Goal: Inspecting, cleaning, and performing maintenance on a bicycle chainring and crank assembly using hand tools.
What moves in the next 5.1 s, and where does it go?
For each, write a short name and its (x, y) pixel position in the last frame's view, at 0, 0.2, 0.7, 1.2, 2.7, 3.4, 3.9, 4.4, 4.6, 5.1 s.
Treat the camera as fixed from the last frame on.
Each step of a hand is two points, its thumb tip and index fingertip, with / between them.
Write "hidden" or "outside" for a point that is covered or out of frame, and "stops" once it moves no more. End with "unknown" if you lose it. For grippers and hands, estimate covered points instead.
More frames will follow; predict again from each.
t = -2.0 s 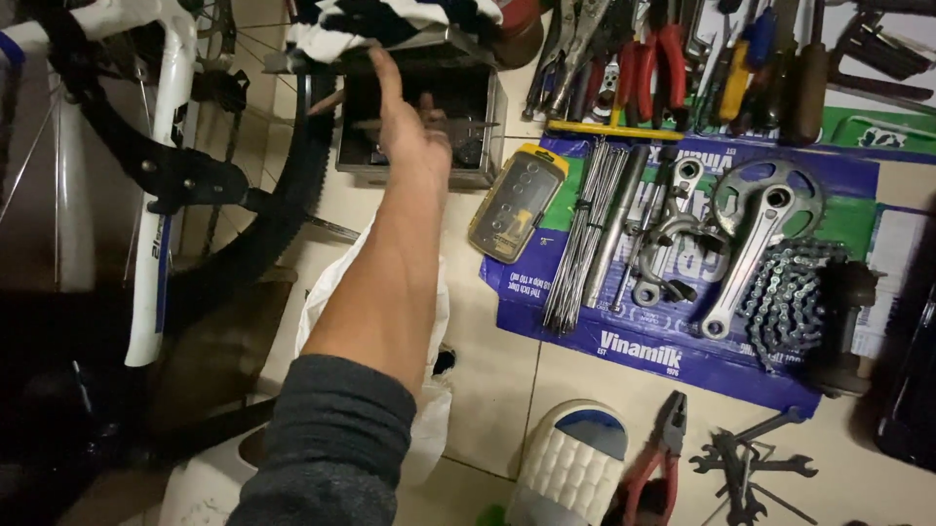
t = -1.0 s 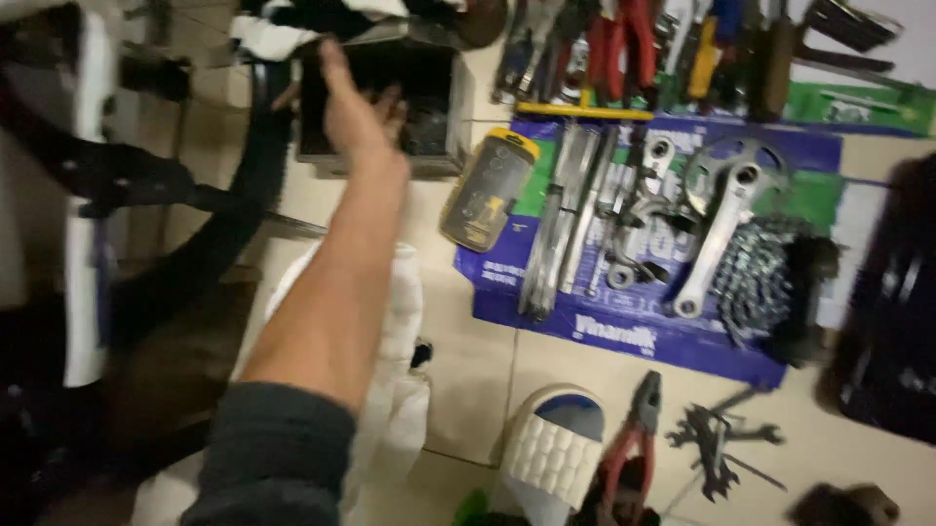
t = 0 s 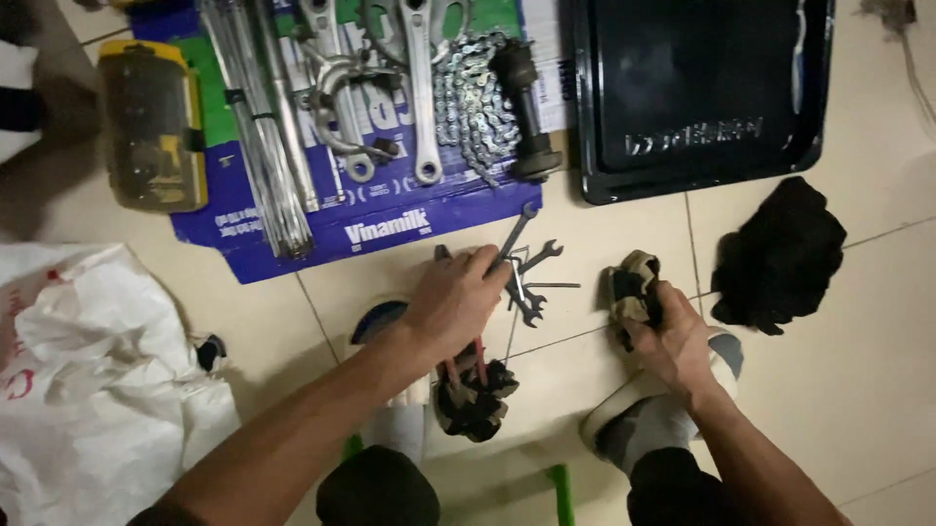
camouflage rag: (635, 295) (644, 303) (659, 306) (663, 301) (664, 270) (645, 306) (622, 343) (628, 330) (628, 313) (587, 327)
dark open-end wrench: (510, 240) (515, 235) (524, 244) (531, 245) (622, 304) (597, 311) (590, 293) (582, 273) (589, 267) (559, 253)
left hand: (496, 292)/(503, 269) (502, 278)/(497, 262) (504, 260)/(494, 259) (523, 263)/(522, 251) (597, 316)/(610, 321) (583, 312)/(588, 314) (597, 328)/(599, 321) (575, 280)/(589, 275) (583, 278)/(589, 271) (564, 260)/(564, 257)
right hand: (620, 325)/(641, 309) (640, 308)/(651, 312) (659, 302)/(659, 305) (670, 285)/(659, 288) (659, 301)/(658, 270) (640, 310)/(621, 306) (619, 350)/(604, 338) (646, 335)/(629, 332) (655, 308)/(633, 296) (610, 345)/(601, 354)

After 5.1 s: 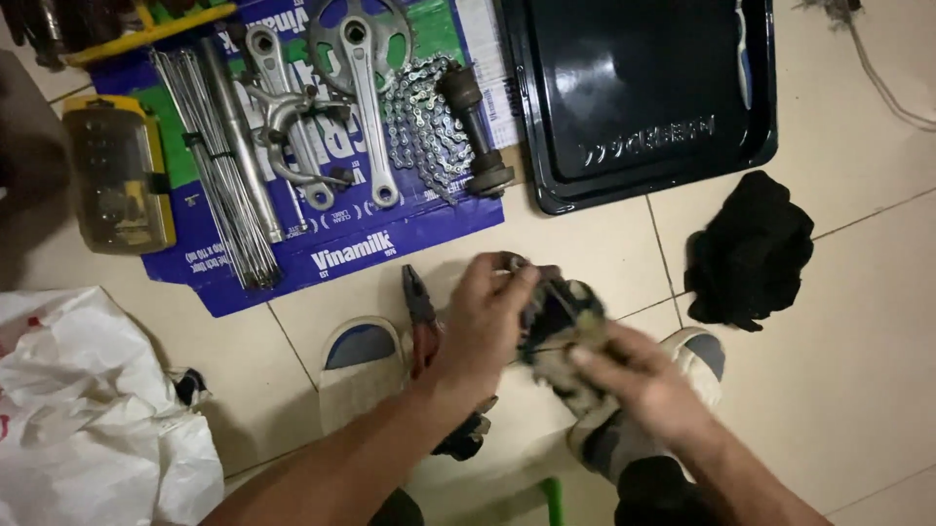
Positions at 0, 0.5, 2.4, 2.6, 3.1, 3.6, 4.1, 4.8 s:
camouflage rag: (565, 336) (601, 319) hidden (673, 329) (674, 303) (655, 307) (629, 295) (613, 297)
dark open-end wrench: (524, 269) (542, 285) hidden hidden hidden hidden hidden hidden
gray open-end wrench: hidden hidden hidden hidden (491, 310) (492, 307) (464, 307) (486, 309)
left hand: (530, 274)/(532, 271) (528, 287)/(536, 276) outside (425, 188)/(426, 183) (467, 290)/(478, 281) (468, 310)/(466, 301) (463, 312)/(440, 298) (481, 309)/(471, 326)
right hand: (584, 353)/(576, 362) (597, 343)/(597, 338) unknown

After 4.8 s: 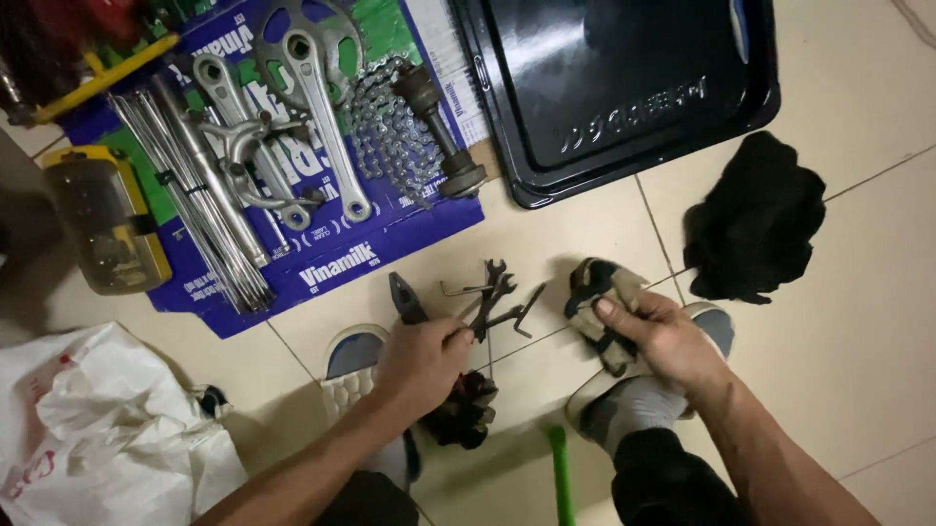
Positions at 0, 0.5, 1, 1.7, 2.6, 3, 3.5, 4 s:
camouflage rag: (604, 307) (640, 263) (609, 252) (599, 259) (682, 234) (616, 234) (584, 261) (575, 324)
gray open-end wrench: (477, 324) (563, 299) (574, 317) hidden (538, 252) (560, 308) (538, 280) (504, 323)
left hand: (468, 328)/(463, 343) (537, 335)/(541, 348) (539, 356)/(531, 360) (559, 347)/(555, 341) (519, 295)/(533, 297) (547, 305)/(573, 318) (516, 303)/(518, 303) (512, 302)/(524, 297)
right hand: (590, 305)/(606, 330) (636, 253)/(623, 242) (606, 255)/(594, 236) (611, 244)/(597, 242) (703, 230)/(664, 215) (618, 223)/(581, 237) (565, 257)/(559, 262) (562, 352)/(562, 360)

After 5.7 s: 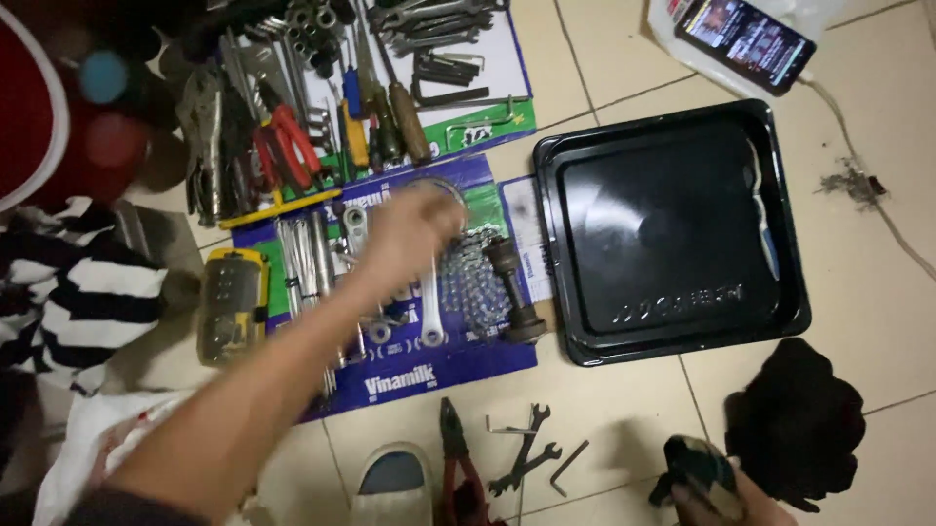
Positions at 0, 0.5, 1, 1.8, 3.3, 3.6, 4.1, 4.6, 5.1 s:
camouflage rag: (698, 475) (694, 481) (690, 487) (703, 481) (707, 420) (669, 429) (710, 433) (708, 421) (742, 406)
dark steel open-end wrench: (526, 468) (526, 468) (526, 468) (528, 435) (642, 422) (652, 410) (640, 420) (638, 409) (657, 421)
left hand: (463, 211)/(462, 208) (406, 30)/(402, 32) (503, 345)/(487, 351) (526, 454)/(518, 446) (617, 449)/(612, 473) (620, 443)/(611, 460) (621, 441)/(632, 435) (606, 445)/(617, 415) (621, 455)/(627, 448)

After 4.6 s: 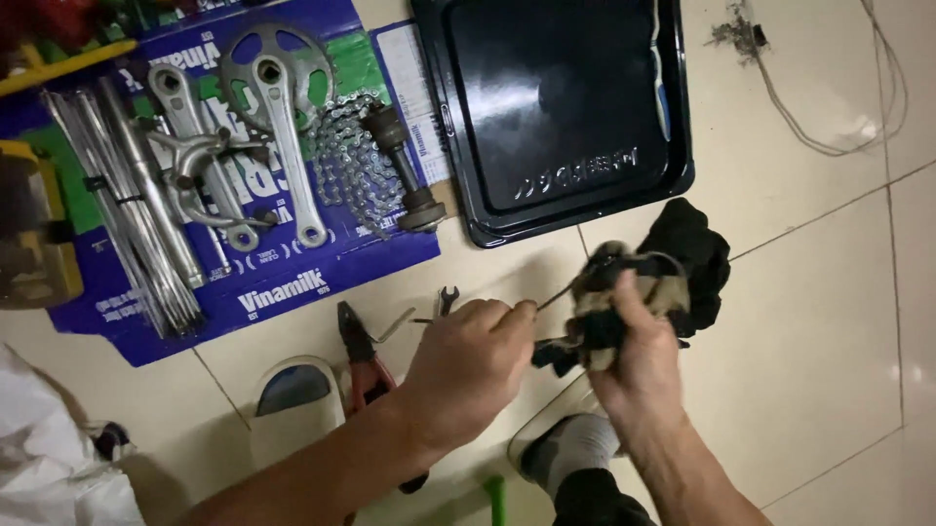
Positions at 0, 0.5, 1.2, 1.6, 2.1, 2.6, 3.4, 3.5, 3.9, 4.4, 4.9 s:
camouflage rag: (622, 302) (658, 284) (689, 275) (634, 306) (586, 327) (593, 308) (580, 322) (601, 313) (578, 341) (620, 348) (616, 346)
dark steel open-end wrench: (553, 300) (575, 311) (584, 316) (566, 320) (523, 295) (550, 333) (538, 318) (536, 316) (511, 351) hidden hidden
left hand: (519, 343)/(530, 309) (535, 353)/(541, 344) (537, 337)/(553, 319) (517, 326)/(533, 326) (533, 318)/(543, 320) (543, 348)/(544, 368) (512, 336)/(500, 342) (511, 331)/(506, 332) (501, 358)/(475, 372) outside outside
right hand: (630, 276)/(613, 269) (658, 260)/(636, 246) (672, 261)/(680, 242) (603, 322)/(603, 287) (563, 331)/(555, 318) (575, 318)/(572, 286) (588, 345)/(553, 302) (584, 332)/(565, 284) (580, 365)/(556, 320) (604, 359)/(617, 328) (603, 363)/(618, 325)

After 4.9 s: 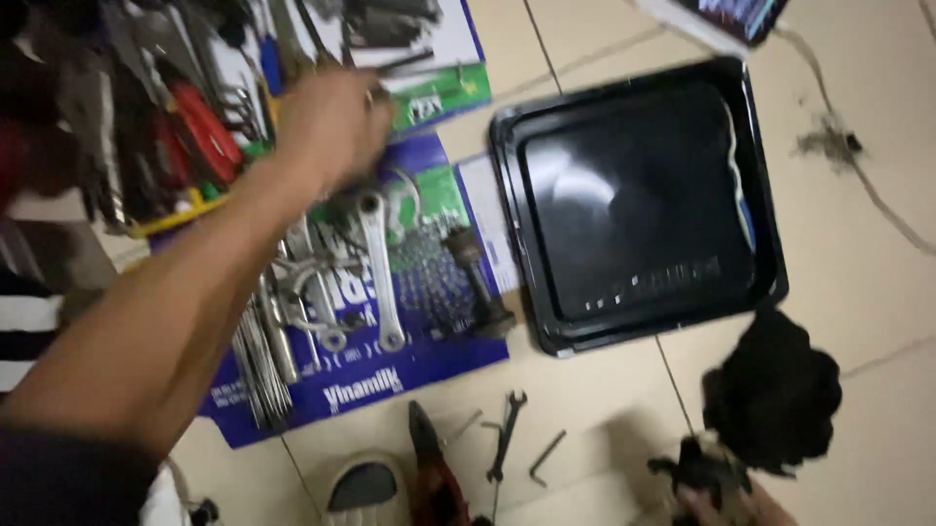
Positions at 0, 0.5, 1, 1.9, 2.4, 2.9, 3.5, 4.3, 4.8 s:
camouflage rag: (705, 479) (677, 467) (685, 467) (724, 429) (666, 402) (667, 409) (658, 437) (622, 436) (675, 426)
slim black open-end wrench: (506, 435) (526, 430) (539, 432) (601, 431) (626, 473) (617, 448) (592, 399) (609, 409) (611, 455)
left hand: (391, 110)/(372, 123) (516, 466)/(492, 461) (522, 464)/(511, 470) (560, 472)/(566, 466) (607, 492)/(604, 478) (586, 456)/(600, 445) (580, 407)/(583, 384) (590, 437)/(604, 447) (591, 468)/(591, 477)
right hand: (690, 499)/(705, 454) (667, 474)/(668, 477) (679, 460)/(667, 474) (728, 406)/(711, 399) (650, 394)/(659, 411) (648, 408)/(656, 399) (646, 419)/(648, 426) (626, 436)/(626, 438) (664, 430)/(658, 423)

